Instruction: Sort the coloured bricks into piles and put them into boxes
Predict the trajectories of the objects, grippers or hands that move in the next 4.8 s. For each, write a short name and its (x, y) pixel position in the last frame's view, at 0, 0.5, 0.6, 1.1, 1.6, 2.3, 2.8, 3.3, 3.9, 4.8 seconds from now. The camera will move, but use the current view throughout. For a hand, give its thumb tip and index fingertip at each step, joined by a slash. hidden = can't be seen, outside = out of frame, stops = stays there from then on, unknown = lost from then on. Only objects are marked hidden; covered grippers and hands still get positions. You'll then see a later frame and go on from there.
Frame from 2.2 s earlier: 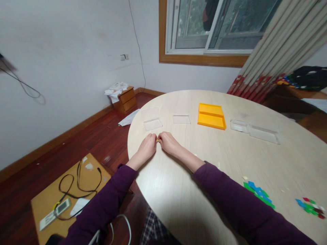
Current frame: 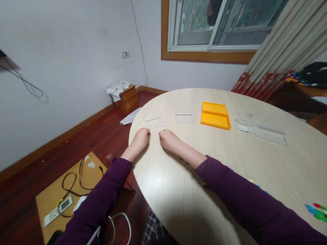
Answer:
bunch of tiny pale yellow bricks: hidden hidden hidden (164, 141) (164, 141) (165, 140) (164, 140) hidden hidden (155, 123)
left hand: (146, 135)/(150, 136) (150, 124)/(153, 124) (149, 122)/(153, 122) (155, 139)/(156, 139) (150, 127)/(153, 128) (160, 140)/(162, 141) (150, 126)/(153, 127) (150, 127)/(152, 127) (153, 137)/(156, 137) (154, 137)/(156, 138)
right hand: (163, 138)/(158, 139) (164, 137)/(159, 138) (165, 138)/(161, 139) (162, 123)/(160, 124) (159, 119)/(155, 120) (170, 138)/(165, 140) (167, 139)/(163, 142) (166, 142)/(164, 144) (169, 141)/(165, 142) (167, 120)/(160, 122)

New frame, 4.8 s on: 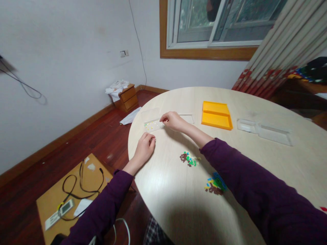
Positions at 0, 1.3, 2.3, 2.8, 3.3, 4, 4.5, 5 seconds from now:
bunch of small brown, green and white bricks: (188, 159) (191, 151) (186, 151) (179, 148) (178, 146) (179, 146) (179, 146) (192, 151)
left hand: (154, 139)/(156, 140) (182, 151)/(184, 152) (177, 149)/(184, 147) (168, 136)/(171, 136) (176, 126)/(180, 120) (176, 127)/(178, 126) (180, 129)/(180, 128) (182, 130)/(181, 129)
right hand: (167, 122)/(160, 123) (194, 152)/(190, 150) (182, 165)/(181, 147) (178, 150)/(181, 148) (181, 147)/(183, 148) (183, 148)/(184, 149) (185, 146)/(187, 148) (190, 118)/(190, 123)

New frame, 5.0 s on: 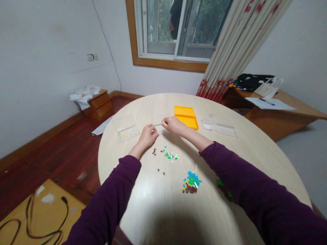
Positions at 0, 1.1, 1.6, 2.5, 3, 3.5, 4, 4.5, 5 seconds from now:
bunch of small brown, green and white bricks: (169, 154) hidden (162, 148) (165, 148) (165, 148) (163, 149) (163, 147) (160, 127) (160, 127)
left hand: (157, 135)/(156, 134) (156, 134)/(156, 133) (157, 134)/(156, 133) (148, 131)/(154, 129) (148, 141)/(151, 141) (150, 128)/(154, 129) (156, 128)/(158, 130) (152, 142)/(152, 143) (151, 138)/(152, 141)
right hand: (163, 123)/(164, 128) (161, 148)/(164, 147) (162, 145)/(165, 145) (166, 124)/(165, 125) (173, 153)/(172, 152) (166, 149)/(164, 151) (168, 149)/(164, 151) (167, 124)/(165, 126) (176, 129)/(172, 132)

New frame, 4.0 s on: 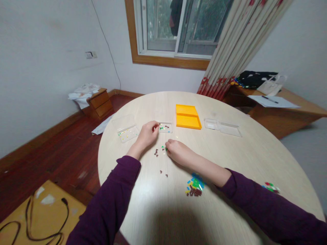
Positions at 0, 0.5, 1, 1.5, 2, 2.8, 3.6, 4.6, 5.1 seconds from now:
bunch of small brown, green and white bricks: (165, 148) (161, 127) stops
left hand: (157, 128)/(159, 129) (154, 142)/(154, 144) (153, 138)/(154, 141) stops
right hand: (170, 149)/(166, 151) (169, 124)/(166, 126) (178, 128)/(174, 131) (175, 132)/(172, 135) (179, 141)/(175, 143) (169, 146)/(167, 150) (171, 117)/(165, 119) (167, 148)/(161, 148) (167, 150)/(162, 154)

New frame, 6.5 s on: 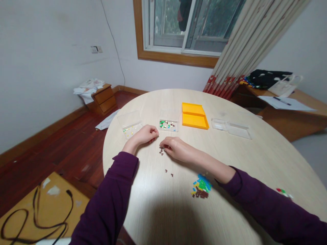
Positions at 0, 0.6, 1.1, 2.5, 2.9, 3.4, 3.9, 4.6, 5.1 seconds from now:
right hand: (167, 148)/(159, 150) (163, 151)/(161, 154) (169, 135)/(166, 140) (171, 140)/(168, 146) (173, 119)/(168, 123) (175, 174)/(166, 179) (172, 167)/(172, 175) (183, 120)/(179, 124) (186, 191)/(190, 169)

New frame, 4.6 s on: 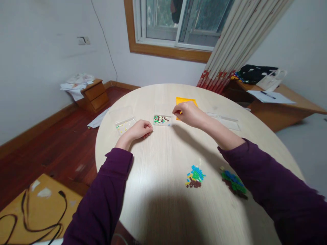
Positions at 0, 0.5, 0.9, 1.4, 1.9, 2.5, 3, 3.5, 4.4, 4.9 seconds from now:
pile of blue, green, yellow and brown bricks: (195, 177) (196, 178) (188, 159) hidden hidden hidden (197, 161) (195, 164) (202, 172) (197, 170)
left hand: (152, 131)/(152, 133) (152, 128)/(153, 130) (153, 123)/(153, 126) (156, 125)/(156, 124) (151, 120)/(153, 120) (152, 113)/(154, 115) (124, 93)/(126, 98) (147, 161)/(146, 150) (171, 135)/(176, 135) (180, 138)/(181, 137)
right hand: (177, 114)/(173, 119) (181, 183)/(184, 162) (180, 157)/(182, 155) (186, 152)/(182, 153) (184, 152)/(185, 153) (183, 150)/(184, 152) (185, 146)/(185, 151) (183, 146)/(176, 141) (212, 143)/(199, 139) (205, 146)/(195, 139)

